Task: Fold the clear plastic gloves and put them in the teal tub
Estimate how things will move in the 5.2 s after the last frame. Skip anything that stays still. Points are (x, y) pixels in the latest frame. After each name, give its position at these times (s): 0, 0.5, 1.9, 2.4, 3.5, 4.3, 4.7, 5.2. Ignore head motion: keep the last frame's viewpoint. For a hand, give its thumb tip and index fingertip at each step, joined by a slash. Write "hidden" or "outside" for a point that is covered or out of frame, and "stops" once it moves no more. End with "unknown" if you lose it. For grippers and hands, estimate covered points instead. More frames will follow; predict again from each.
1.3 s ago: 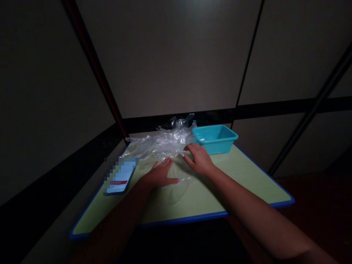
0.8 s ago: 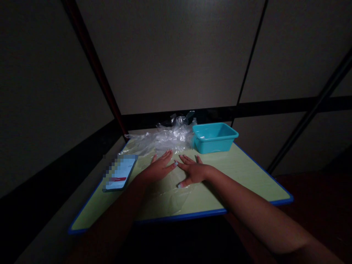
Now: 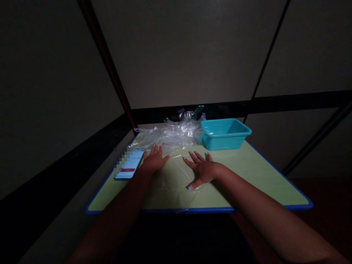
left hand: (170, 154)/(161, 146) (187, 167)/(183, 152) (167, 183)/(158, 168) (189, 166)/(185, 156) (175, 160)/(170, 151) (183, 223)/(186, 188) (177, 214)/(186, 197) (171, 183)/(174, 182)
right hand: (189, 192)/(183, 158) (182, 180)/(182, 153) (185, 184)/(182, 154) (187, 182)/(185, 154) (187, 187)/(183, 156) (185, 168)/(183, 153) (186, 170)/(184, 154) (182, 164)/(180, 162)

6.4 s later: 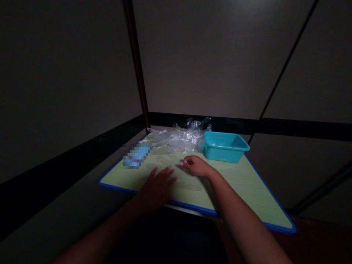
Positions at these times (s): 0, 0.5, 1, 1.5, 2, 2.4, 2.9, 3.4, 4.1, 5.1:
left hand: (172, 196)/(178, 180) (166, 178)/(167, 166) (172, 196)/(177, 180) (160, 192)/(167, 176) (168, 172)/(168, 160) (175, 149)/(176, 147) (169, 149)/(167, 147) unknown
right hand: (181, 165)/(185, 169) (179, 162)/(181, 169) (186, 186)/(183, 188) (186, 185)/(181, 188) (182, 184)/(180, 187) (185, 162)/(187, 167) (189, 159)/(192, 159) (187, 160)/(191, 162) (188, 159)/(188, 159) (181, 164)/(177, 157)

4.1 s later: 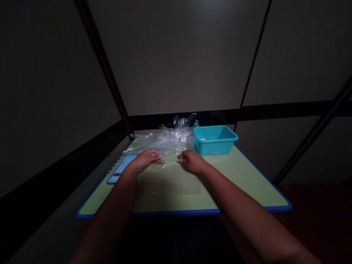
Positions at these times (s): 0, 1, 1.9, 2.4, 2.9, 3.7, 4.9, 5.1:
left hand: (162, 157)/(158, 158) (156, 142)/(160, 154) (131, 137)/(143, 146) (139, 139)/(145, 149) (150, 146)/(150, 150) (159, 162)/(157, 163) (160, 158)/(157, 160) (161, 158)/(157, 160)
right hand: (181, 161)/(181, 160) (175, 168)/(169, 160) (175, 178)/(173, 162) (180, 169)/(174, 160) (183, 160)/(181, 160) (185, 160)/(188, 161) (196, 146)/(198, 143) (193, 143)/(201, 146)

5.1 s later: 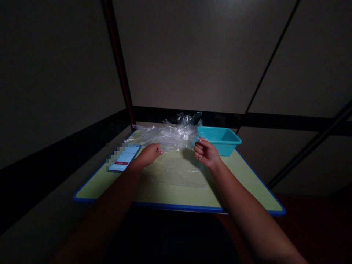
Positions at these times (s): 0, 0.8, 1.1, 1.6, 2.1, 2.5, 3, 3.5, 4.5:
clear plastic glove: (173, 169) (173, 169) (172, 168) (169, 169) (165, 170) (165, 168) (172, 166) (177, 167) (163, 168)
left hand: (162, 152)/(159, 154) (162, 152)/(159, 154) (157, 146)/(153, 149) (161, 157)/(156, 156) (161, 155)/(153, 153) (158, 147)/(150, 147) (166, 147)/(163, 153) (172, 158)/(172, 167) (156, 134)/(157, 144)
right hand: (198, 141)/(205, 145) (194, 146)/(193, 148) (186, 148)/(192, 150) (173, 179)/(170, 159) (170, 177)/(167, 157) (170, 170)/(167, 157) (186, 148)/(185, 151) unknown

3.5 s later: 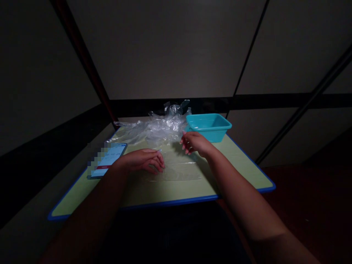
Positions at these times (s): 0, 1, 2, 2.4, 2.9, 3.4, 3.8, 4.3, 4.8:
clear plastic glove: (168, 161) (153, 166) (162, 163) (164, 160) stops
left hand: (161, 153)/(163, 162) (140, 129)/(142, 140) (161, 150)/(161, 155) (167, 162)/(165, 160) (157, 155)/(156, 159) (156, 154)/(154, 158) (156, 155)/(153, 157) (154, 153)/(150, 158) (153, 153)/(147, 156)

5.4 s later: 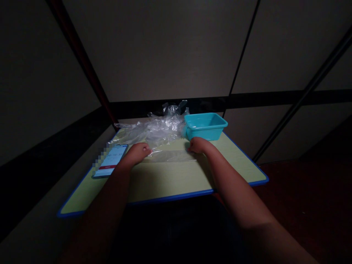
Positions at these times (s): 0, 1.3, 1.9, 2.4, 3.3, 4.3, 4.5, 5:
clear plastic glove: (166, 156) (156, 158) (160, 159) (157, 159) (164, 158) (167, 158) stops
left hand: (152, 150)/(147, 154) (183, 161)/(175, 148) (158, 159)/(152, 151) (149, 163)/(140, 154) (159, 152)/(161, 141) (162, 152)/(164, 142) (161, 155)/(165, 146) (163, 156)/(165, 146)
right hand: (188, 150)/(192, 148) (171, 165)/(168, 148) (166, 163)/(169, 145) (169, 152)/(170, 140) (170, 152)/(169, 139) (176, 158)/(180, 146) (166, 155)/(168, 143) (180, 155)/(180, 145)

